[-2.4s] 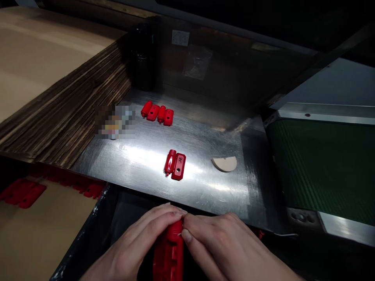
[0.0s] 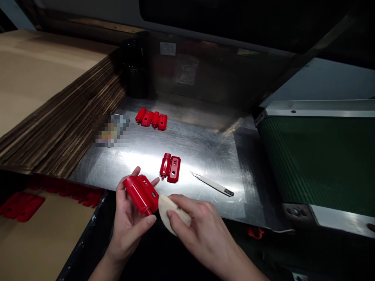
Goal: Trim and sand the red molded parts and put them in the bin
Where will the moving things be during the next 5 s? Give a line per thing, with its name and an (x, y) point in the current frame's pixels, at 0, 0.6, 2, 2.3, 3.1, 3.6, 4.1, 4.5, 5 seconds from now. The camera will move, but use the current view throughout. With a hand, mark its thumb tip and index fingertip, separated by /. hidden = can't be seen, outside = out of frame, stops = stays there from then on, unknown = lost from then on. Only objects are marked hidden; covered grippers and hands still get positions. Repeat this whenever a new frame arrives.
red molded plastic part: (141, 194) (136, 188) (135, 192) (137, 188) (185, 136) (172, 123) stops
red molded plastic part: (170, 168) (170, 168) (170, 168) (170, 168) (170, 168) (170, 168) (167, 174) (151, 205) (162, 214)
slim metal utility knife: (213, 185) (213, 185) (213, 185) (213, 185) (213, 185) (213, 185) (213, 185) (213, 185) (201, 179)
beige half-round sanding pad: (172, 215) (168, 207) (171, 212) (202, 156) (205, 158) stops
left hand: (155, 209)/(134, 173) (155, 205)/(131, 174) (154, 212)/(129, 173) (128, 198)/(135, 171) (148, 178)/(144, 169) (150, 171)/(149, 184) (157, 184)/(151, 164) (147, 224)/(157, 176) (170, 254)/(164, 185)
right hand: (170, 209)/(166, 216) (167, 207)/(162, 209) (167, 208)/(163, 212) (200, 155)/(199, 153) (187, 140)/(186, 142) (174, 135)/(180, 131) (163, 195)/(169, 155) (182, 193)/(184, 178) (202, 183)/(197, 185)

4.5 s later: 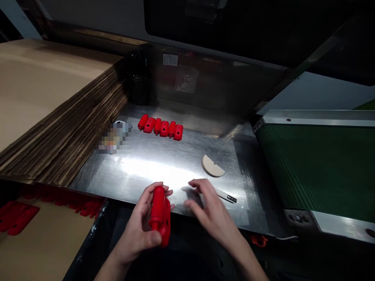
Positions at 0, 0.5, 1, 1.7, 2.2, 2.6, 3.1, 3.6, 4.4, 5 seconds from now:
red molded plastic part: (160, 215) (170, 224) (173, 242) (173, 242) (173, 249) (173, 250) (174, 241) (175, 230) (179, 234) (185, 234)
slim metal utility knife: (221, 194) (210, 189) (187, 217) (186, 215) (184, 226) (185, 228) (186, 217) (204, 211) (205, 226) (208, 209)
left hand: (158, 236)/(162, 185) (179, 268)/(170, 194) outside/(177, 205) outside/(177, 206) outside/(180, 210) outside/(183, 212) (175, 266)/(183, 206) (174, 249)/(180, 198) (177, 243)/(184, 203) (174, 241)/(191, 207)
right hand: (188, 202)/(188, 186) (208, 191)/(202, 194) (185, 216)/(188, 233) (186, 218)/(185, 230) (186, 230)/(187, 239) (185, 230)/(190, 242) (186, 217)/(186, 234) (188, 213)/(186, 213) (190, 220)/(184, 220) (202, 212)/(198, 217)

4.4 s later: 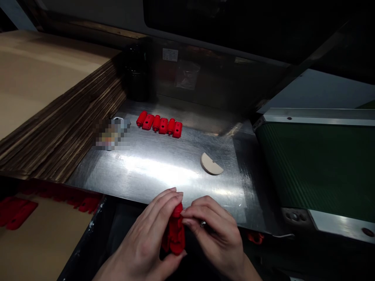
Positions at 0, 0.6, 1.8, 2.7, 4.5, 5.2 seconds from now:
red molded plastic part: (175, 230) (180, 230) (177, 241) (180, 243) (155, 216) (157, 216)
slim metal utility knife: (202, 222) (206, 210) (188, 215) (193, 220) hidden hidden
left hand: (173, 239)/(181, 200) (171, 237)/(188, 203) (182, 269)/(188, 205) (181, 264)/(192, 206) (161, 221)/(158, 189) (163, 222)/(160, 188)
right hand: (186, 217)/(180, 217) (198, 209)/(194, 214) (188, 218)/(189, 231) (191, 219)/(191, 231) unknown

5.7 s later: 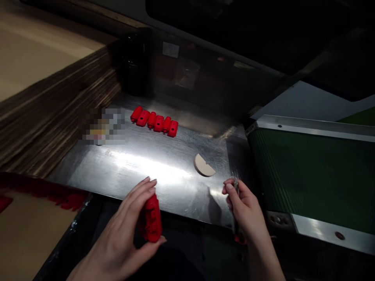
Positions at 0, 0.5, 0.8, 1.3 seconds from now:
red molded plastic part: (151, 218) (158, 205) (150, 199) (141, 190)
beige half-round sanding pad: (204, 166) (204, 166) (206, 168) (168, 205)
left hand: (157, 225)/(156, 189) (149, 231)/(154, 179) (148, 217)/(146, 176) (156, 203)/(136, 171)
right hand: (229, 183)/(225, 186) (208, 172)/(212, 164) (202, 173)/(203, 172) (167, 206)/(164, 203)

